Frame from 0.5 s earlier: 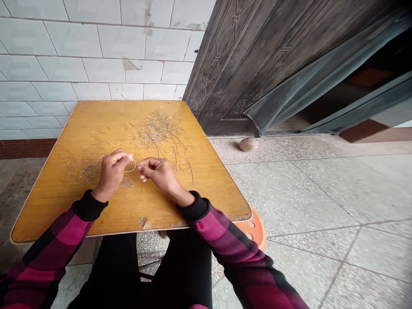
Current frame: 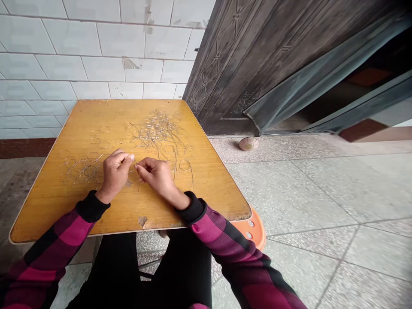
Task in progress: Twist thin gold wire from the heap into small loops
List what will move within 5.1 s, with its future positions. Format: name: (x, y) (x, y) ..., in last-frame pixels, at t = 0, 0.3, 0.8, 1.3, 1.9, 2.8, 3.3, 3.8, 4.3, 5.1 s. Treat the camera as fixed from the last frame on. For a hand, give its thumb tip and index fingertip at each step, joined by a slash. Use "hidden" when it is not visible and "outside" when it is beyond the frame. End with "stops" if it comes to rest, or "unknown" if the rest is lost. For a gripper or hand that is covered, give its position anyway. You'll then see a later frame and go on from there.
thin gold wire: (134, 165) (135, 164) (135, 170) (141, 159) (147, 160) (146, 164) (144, 164) (143, 164) (143, 166) (147, 165)
left hand: (132, 155)/(130, 167) (134, 157)/(133, 168) (136, 158)/(133, 168) (134, 152)/(137, 157) (154, 173)/(153, 173) (134, 153)/(137, 161) (138, 160)/(137, 166) (141, 163)/(140, 169) (140, 162)/(139, 162) (144, 165)/(144, 168)
right hand: (134, 166)/(139, 173) (137, 165)/(139, 174) (136, 166)/(138, 168) (144, 158)/(147, 161) (149, 154)/(152, 157) (145, 162)/(150, 166) (146, 159)/(148, 164) (145, 160)/(146, 166) (144, 163)/(144, 163) (149, 158)/(148, 164)

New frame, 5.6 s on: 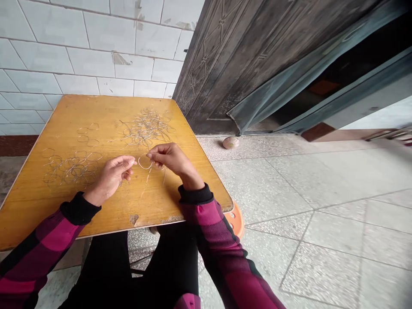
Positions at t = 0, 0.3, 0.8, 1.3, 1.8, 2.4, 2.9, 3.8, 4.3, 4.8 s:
thin gold wire: hidden hidden hidden hidden hidden hidden hidden (92, 154) (102, 143) (125, 159)
left hand: (135, 162)/(136, 162) (133, 163)/(133, 162) (128, 159)/(129, 159) (128, 160)/(128, 158) (127, 160)/(129, 158) (125, 159)/(128, 159) (101, 142)/(102, 141) (91, 156)/(91, 157) (100, 143)/(102, 144) (122, 151)/(121, 151)
right hand: (147, 156)/(149, 159) (148, 163)/(149, 166) (161, 160)/(157, 160) (181, 202)/(180, 185) (150, 176)/(159, 159) (148, 154)/(147, 155) (147, 150)/(148, 148) (137, 164)/(135, 165) (137, 164)/(137, 165) (126, 166)/(127, 166)

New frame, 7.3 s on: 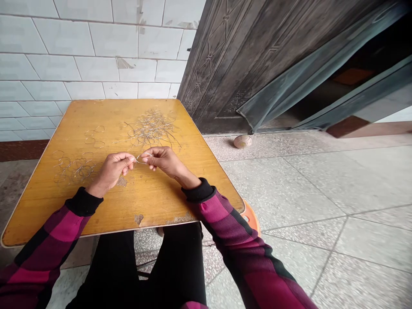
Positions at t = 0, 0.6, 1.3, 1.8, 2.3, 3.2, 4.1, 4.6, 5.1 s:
thin gold wire: (138, 160) (140, 161) (128, 160) (116, 153) (135, 158) (121, 149) (140, 162) (143, 167) (137, 169)
left hand: (136, 158)/(134, 165) (141, 167)/(138, 171) (129, 155)/(128, 159) (115, 147)/(114, 150) (131, 155)/(130, 165) (103, 138)/(102, 143) (129, 155)/(129, 157) (130, 154)/(127, 161) (132, 153)/(128, 162)
right hand: (141, 159)/(142, 159) (144, 156)/(145, 157) (145, 161)/(146, 158) (144, 156)/(144, 156) (137, 160)/(139, 165) (135, 174)/(134, 178) (140, 160)/(141, 159) (139, 159)/(140, 160) (136, 164)/(137, 165)

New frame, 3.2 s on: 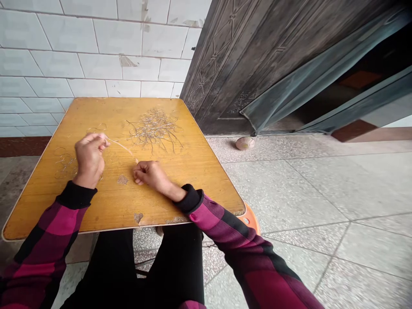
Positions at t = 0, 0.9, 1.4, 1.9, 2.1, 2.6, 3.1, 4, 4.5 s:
thin gold wire: (122, 147) (141, 160) (144, 166) (138, 168) (137, 168) (144, 167) (145, 167) (146, 162) (145, 160)
left hand: (105, 135)/(104, 140) (130, 153)/(131, 155) (131, 152)/(128, 159) (134, 151)/(129, 160) (135, 151)/(130, 162) (135, 159)/(133, 163) (133, 157)/(131, 161) (134, 156)/(131, 156) (136, 156)/(134, 157)
right hand: (135, 173)/(135, 176) (142, 158)/(142, 158) (140, 158)/(141, 159) (137, 162)/(139, 163) (137, 163)/(138, 164) (141, 158)/(145, 160) (143, 159)/(145, 161) (146, 152)/(145, 153) (144, 156)/(146, 155)

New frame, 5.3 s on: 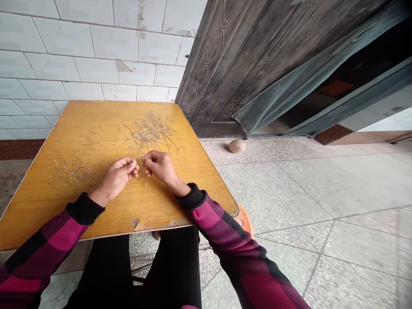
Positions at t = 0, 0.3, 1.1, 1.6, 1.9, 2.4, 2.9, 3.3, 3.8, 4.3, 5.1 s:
thin gold wire: (143, 167) (144, 167) (145, 169) (143, 166) (147, 168) (170, 168) (163, 181) stops
left hand: (138, 164)/(135, 166) (138, 164)/(135, 166) (138, 164)/(135, 166) (134, 162)/(132, 163) (138, 165)/(137, 167) (140, 168)/(137, 168) (134, 163)/(132, 162) (137, 166)/(135, 166) (94, 167)/(94, 166) (111, 181)/(111, 181) (73, 178)/(74, 178)
right hand: (140, 158)/(144, 163) (142, 157)/(145, 161) (143, 160)/(146, 163) (144, 155)/(148, 160) (144, 161)/(149, 163) (168, 159)/(169, 162) (170, 153)/(171, 157) (170, 155)/(167, 156) (173, 152)/(173, 155) (167, 165)/(164, 166) (162, 148)/(162, 151)

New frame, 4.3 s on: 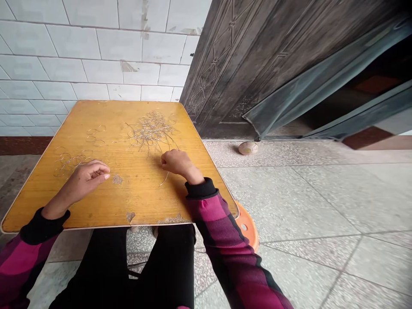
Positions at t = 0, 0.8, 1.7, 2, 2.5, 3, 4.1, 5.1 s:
thin gold wire: hidden hidden (88, 177) (101, 167) (139, 159) (145, 172) (139, 175) (136, 178)
left hand: (110, 175)/(110, 176) (76, 171)/(77, 171) (84, 182)/(83, 186) (94, 171)/(92, 173) (128, 164)/(127, 163) (140, 171)/(140, 178) (138, 182)/(138, 180) (134, 183)/(133, 183)
right hand: (167, 164)/(164, 165) (161, 146)/(161, 150) (160, 147)/(161, 151) (156, 148)/(158, 152) (150, 149)/(150, 152) (140, 167)/(140, 168) (137, 173)/(141, 175) (140, 178)/(140, 181)

